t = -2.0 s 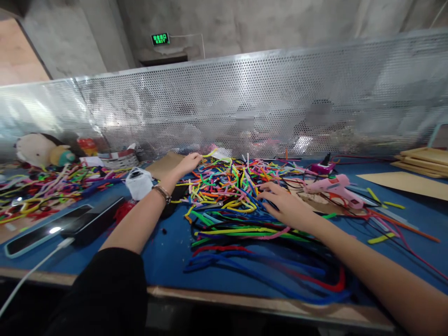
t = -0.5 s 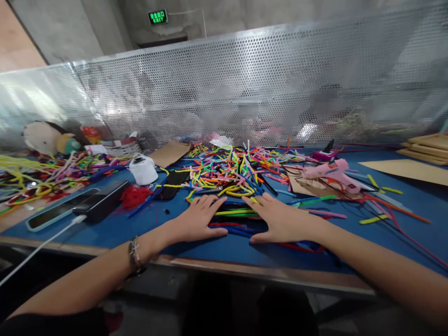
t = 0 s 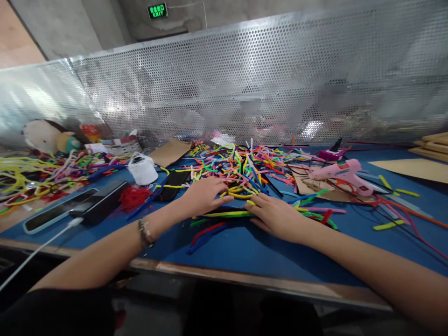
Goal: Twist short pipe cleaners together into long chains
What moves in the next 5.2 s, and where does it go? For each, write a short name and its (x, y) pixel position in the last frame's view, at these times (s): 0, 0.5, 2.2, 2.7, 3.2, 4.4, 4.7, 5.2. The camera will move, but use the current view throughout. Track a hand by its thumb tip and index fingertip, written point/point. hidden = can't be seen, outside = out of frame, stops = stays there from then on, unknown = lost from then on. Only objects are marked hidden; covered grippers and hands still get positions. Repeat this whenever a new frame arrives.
yellow pipe cleaner: hidden hidden hidden (237, 152) (226, 121) (200, 119) (246, 166) (260, 201)
bunch of long pipe cleaner chains: (245, 219) (258, 225) stops
left hand: (229, 200)/(225, 196) (220, 180)/(216, 180) (239, 165)/(236, 163) (241, 151)/(237, 148) (225, 124)/(229, 125) (199, 108)/(205, 105) (244, 163)/(248, 169) (254, 200)/(255, 210)
right hand: (250, 219)/(244, 212) (253, 211)/(245, 195) (270, 190)/(262, 176) (273, 194)/(265, 176) (276, 185)/(261, 179) (273, 187)/(272, 192) (273, 187)/(268, 183) (266, 204)/(262, 202)

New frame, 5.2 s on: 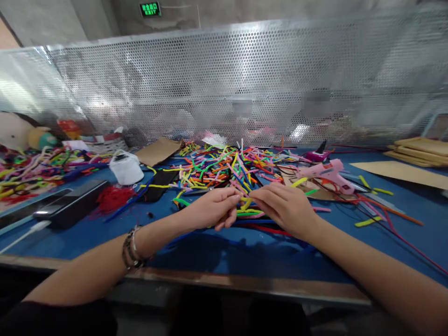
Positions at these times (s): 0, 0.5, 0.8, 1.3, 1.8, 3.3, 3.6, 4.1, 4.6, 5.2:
yellow pipe cleaner: (248, 199) (244, 205) (244, 213) (248, 214) (246, 209) (247, 211) (250, 216) (252, 225) (249, 217) (244, 222)
left hand: (242, 198)/(243, 208) (244, 211)/(244, 216) (243, 211)/(234, 225) (245, 218)/(240, 235) (246, 212)/(244, 230) (245, 213)/(239, 232) (235, 212)/(235, 225) (244, 228)/(240, 242) (244, 221)/(240, 239) (242, 219)/(232, 240)
right hand: (254, 201)/(250, 199) (252, 208)/(246, 207) (253, 213)/(239, 210) (250, 216)/(253, 228) (257, 214)/(249, 211) (257, 209)/(257, 217) (250, 213)/(254, 232) (247, 218)/(272, 231) (262, 218)/(256, 218) (256, 225)/(248, 228)

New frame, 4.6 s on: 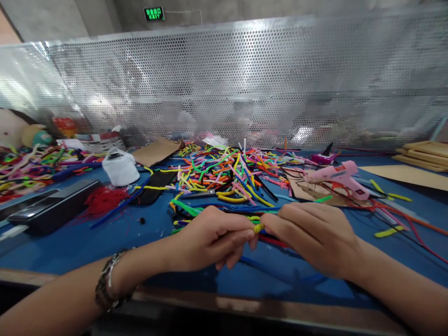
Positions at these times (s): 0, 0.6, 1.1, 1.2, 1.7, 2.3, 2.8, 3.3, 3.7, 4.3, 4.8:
yellow pipe cleaner: (258, 228) (251, 233) (258, 236) (256, 233) (255, 230) (248, 220) (256, 240) (256, 231) (254, 227) (250, 223) (254, 232)
left hand: (251, 233)/(246, 255) (249, 231)/(237, 256) (247, 242)/(243, 248) (248, 236)/(237, 259) (247, 232)/(238, 253) (249, 225)/(237, 246) (249, 247)/(232, 260) (246, 231)/(239, 251) (256, 232)/(241, 258) (249, 228)/(235, 251) (250, 230)/(232, 251)
right hand: (274, 230)/(266, 229) (266, 238)/(255, 241) (254, 229)/(271, 249) (265, 232)/(258, 234) (268, 225)/(262, 230) (267, 223)/(258, 225) (264, 236)/(278, 254) (262, 228)/(268, 249) (268, 231)/(258, 228) (260, 229)/(260, 235) (255, 231)/(271, 249)

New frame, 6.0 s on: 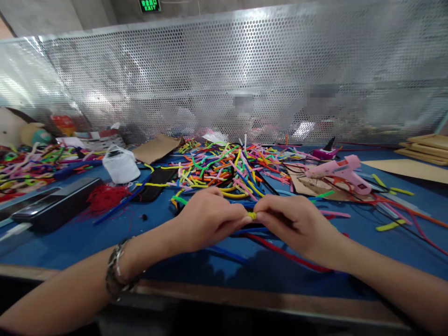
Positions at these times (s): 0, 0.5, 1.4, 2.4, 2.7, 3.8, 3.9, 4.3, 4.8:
yellow pipe cleaner: (252, 217) (268, 159) (241, 251) (229, 213) (229, 241) (232, 241) (232, 245) (234, 249) (231, 248)
left hand: (249, 218)/(233, 230) (246, 255)/(256, 212) (253, 257)/(225, 279) (230, 209)/(210, 237) (209, 239)/(214, 234) (228, 250)/(196, 275) (228, 249)/(195, 277) (225, 250)/(196, 283) (236, 248)/(202, 290)
right hand: (257, 218)/(259, 229) (293, 162)/(290, 170) (260, 245)/(248, 230) (243, 222)/(241, 215) (224, 240)/(255, 275) (254, 242)/(260, 261) (259, 254)/(249, 253) (252, 250)/(267, 280) (257, 276)/(233, 253)

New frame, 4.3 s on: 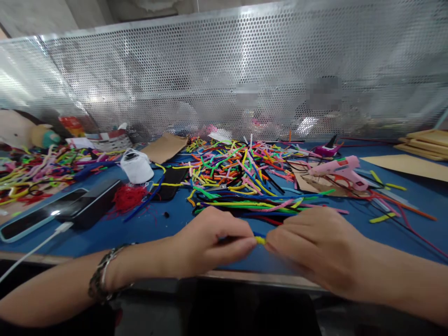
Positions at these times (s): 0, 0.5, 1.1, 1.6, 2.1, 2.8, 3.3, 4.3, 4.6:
yellow pipe cleaner: (260, 241) (261, 241) (218, 208) (259, 246) (259, 262) (245, 213) (252, 225) (250, 216) (244, 210)
bunch of long pipe cleaner chains: (258, 210) (258, 210) (258, 210) (258, 210) (258, 210) (258, 210) (251, 211) (247, 210) (245, 207)
left hand: (255, 242)/(233, 265) (267, 240)/(244, 268) (249, 261)/(238, 262) (258, 248)/(239, 273) (242, 258)/(240, 251) (200, 207)/(194, 217) (233, 243)/(239, 200) (237, 224)/(234, 207) (230, 216)/(235, 205)
right hand: (277, 242)/(286, 262) (284, 258)/(262, 244) (270, 260)/(291, 290) (280, 256)/(268, 246) (262, 259)/(291, 283) (290, 218)/(294, 230) (264, 241)/(258, 196) (263, 217)/(249, 204) (260, 211)/(252, 207)

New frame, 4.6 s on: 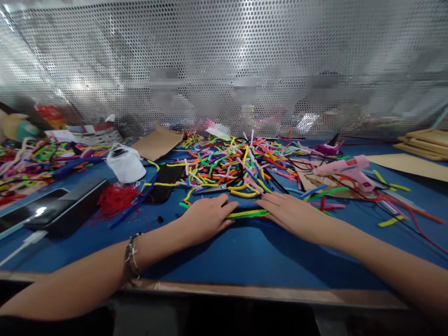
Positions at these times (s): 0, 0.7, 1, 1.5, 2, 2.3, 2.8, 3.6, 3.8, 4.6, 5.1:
yellow pipe cleaner: (249, 216) (269, 225) stops
bunch of long pipe cleaner chains: (249, 212) (261, 220) stops
pink pipe cleaner: hidden hidden hidden hidden hidden hidden hidden (238, 177) (266, 209) (279, 266) (237, 157)
left hand: (232, 222)/(236, 208) (234, 226)/(234, 206) (232, 226)/(234, 206) (232, 230)/(235, 205) (227, 221)/(233, 205) (241, 209)/(238, 190) (252, 177)/(243, 174) (223, 184)/(218, 192) (233, 207)/(234, 214) (237, 240)/(233, 244) (224, 192)/(228, 191)
right hand: (265, 216)/(255, 211) (260, 176)/(261, 181) (280, 159)/(280, 167) (255, 182)/(254, 176) (275, 172)/(271, 173) (280, 169)/(276, 161) (276, 175)/(269, 178) (260, 198)/(253, 200) (261, 199)/(257, 200) (283, 173)/(281, 180) (269, 198)/(262, 205)

